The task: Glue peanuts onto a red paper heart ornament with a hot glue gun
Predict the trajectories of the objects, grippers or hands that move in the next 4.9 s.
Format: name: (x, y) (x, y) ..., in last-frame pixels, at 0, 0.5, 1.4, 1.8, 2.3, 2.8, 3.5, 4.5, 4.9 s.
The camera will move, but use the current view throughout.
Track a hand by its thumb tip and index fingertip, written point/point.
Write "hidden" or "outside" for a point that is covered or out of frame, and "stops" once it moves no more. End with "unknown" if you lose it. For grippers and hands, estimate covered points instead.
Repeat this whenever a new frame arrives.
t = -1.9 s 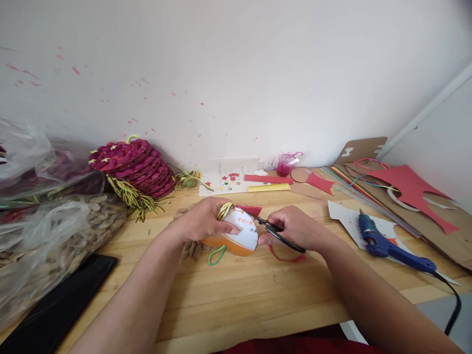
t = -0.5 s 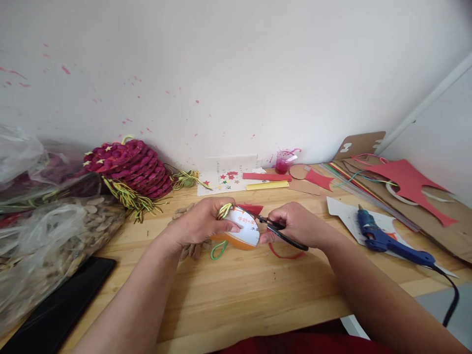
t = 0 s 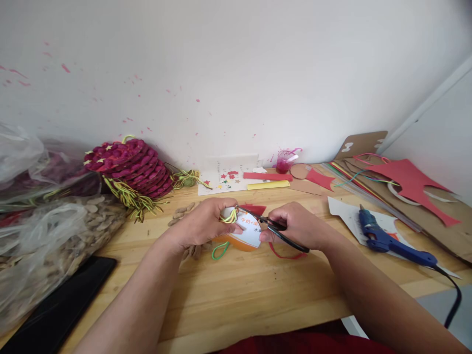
red paper heart ornament with tassel: (240, 229) (242, 225) (247, 201) (239, 203) (240, 207) (237, 199) (232, 172) (225, 170) (225, 171)
black-handled scissors: (277, 230) (276, 217) (283, 207) (276, 213) (277, 211) (284, 203) (308, 206) (323, 215) (323, 215)
triangular red paper scrap: (256, 210) (256, 210) (256, 210) (256, 210) (256, 210) (256, 210) (256, 210) (256, 210) (241, 226)
left hand: (244, 231)/(239, 225) (245, 226)/(245, 216) (228, 188)/(227, 195) (251, 198)/(229, 183) (248, 197)/(227, 184) (241, 194)/(224, 182) (216, 182)/(221, 180) (211, 179)/(216, 177) (213, 180)/(217, 178)
right hand: (258, 240)/(285, 233) (256, 229)/(281, 225) (254, 214)/(271, 218) (250, 219)/(267, 223) (248, 224)/(259, 224) (255, 209)/(266, 213) (303, 209)/(311, 215) (250, 215)/(251, 208) (245, 223)/(249, 211)

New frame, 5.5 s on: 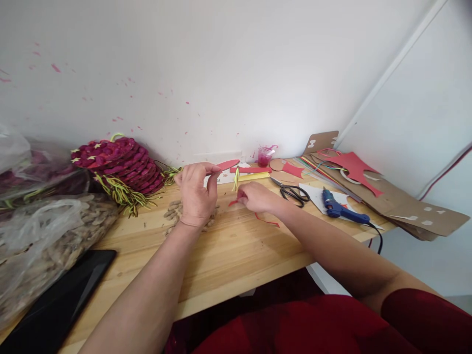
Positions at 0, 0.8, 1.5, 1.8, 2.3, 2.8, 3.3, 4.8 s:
red paper heart ornament with tassel: (224, 166) (244, 182) (264, 213) (257, 214) stops
curved red paper strip: (265, 221) (259, 217) (294, 186) (278, 185) (240, 208) (252, 198) (234, 180) outside
triangular red paper scrap: (237, 202) (258, 204) (298, 182) (284, 188) (247, 195) (253, 197) (236, 180) outside
left hand: (215, 172)/(218, 171) (234, 186)/(238, 186) (252, 222)/(256, 227) (243, 213)/(245, 211) (263, 197)/(253, 199) (259, 195)/(249, 198) (231, 179)/(228, 181) outside
right hand: (242, 198)/(241, 198) (262, 205)/(258, 206) (291, 181)/(296, 186) (281, 185)/(285, 189) (255, 196)/(253, 197) (256, 197)/(250, 194) (264, 201)/(261, 198) (261, 205)/(262, 196)

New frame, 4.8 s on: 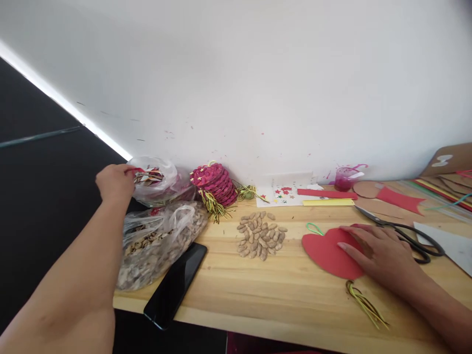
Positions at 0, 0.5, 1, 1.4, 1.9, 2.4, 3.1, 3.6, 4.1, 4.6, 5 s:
red paper heart ornament with tassel: (336, 253) (336, 253) (336, 254) (334, 262) (336, 262) (334, 263) (331, 255) stops
curved red paper strip: (136, 171) (158, 174) hidden hidden hidden hidden hidden hidden hidden hidden hidden
triangular red paper scrap: (138, 171) (158, 175) hidden hidden hidden hidden hidden hidden hidden hidden hidden
left hand: (135, 172)/(134, 170) (157, 165)/(153, 164) (317, 272)/(323, 259) (315, 271)/(318, 253) (332, 283)/(331, 262) (337, 291)/(332, 262) outside (379, 324)/(344, 317) (363, 318)/(348, 315) (367, 324)/(361, 322) (378, 335)/(354, 327)
right hand: (341, 241)/(341, 229) (347, 235)/(344, 229) (350, 238)/(343, 232) (351, 238)/(348, 242) (352, 242)/(336, 238) (341, 247)/(349, 245) (357, 235)/(362, 244) outside outside unknown

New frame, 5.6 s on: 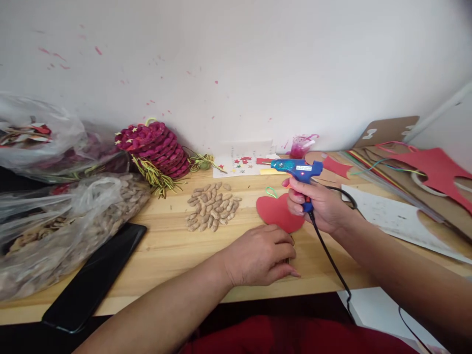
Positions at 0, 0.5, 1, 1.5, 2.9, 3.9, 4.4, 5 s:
blue hot glue gun: (300, 172) (306, 169) (307, 168) (312, 169) (306, 170) (295, 178) stops
left hand: (305, 278)/(292, 264) (306, 284)/(286, 272) (301, 263)/(282, 261) (220, 199)/(220, 186) (231, 185)/(232, 190) (211, 177)/(211, 180) (213, 171)/(212, 176) (232, 190)/(249, 186)
right hand: (289, 180)/(289, 185) (292, 174)/(293, 181) (295, 171)/(291, 178) (295, 174)/(296, 181) (291, 182)/(293, 185) (286, 188)/(294, 196) (284, 188)/(288, 196) (284, 187)/(288, 195)

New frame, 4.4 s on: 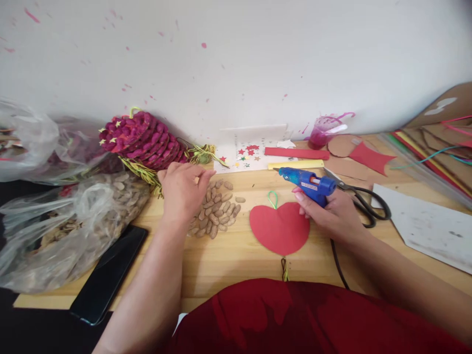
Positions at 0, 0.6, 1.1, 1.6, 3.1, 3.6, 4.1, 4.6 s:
peanut in shell: hidden hidden hidden hidden hidden hidden (228, 188) (258, 208)
left hand: (210, 170)/(210, 174) (233, 191)/(253, 184) (236, 189)/(249, 184) (231, 180)/(228, 188) (214, 169)/(212, 179) (222, 179)/(227, 178) (228, 185)/(231, 187) (257, 205)/(256, 205)

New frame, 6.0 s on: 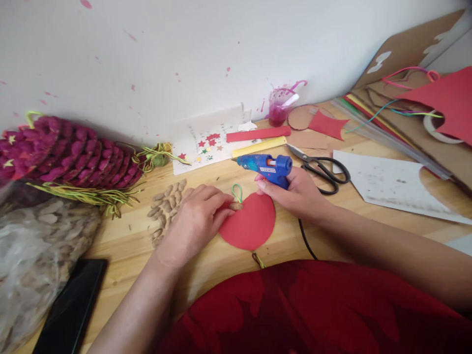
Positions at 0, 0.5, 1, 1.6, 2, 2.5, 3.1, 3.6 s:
peanut in shell: (235, 206) (237, 206) (236, 207) (237, 206) (239, 206) (237, 206) (241, 207) (250, 210)
left hand: (231, 207)/(234, 203) (231, 206)/(236, 202) (227, 203)/(230, 203) (229, 205)/(237, 203) (232, 207)/(237, 205) (228, 202)/(232, 203) (234, 206)/(238, 206) (245, 211)/(249, 209)

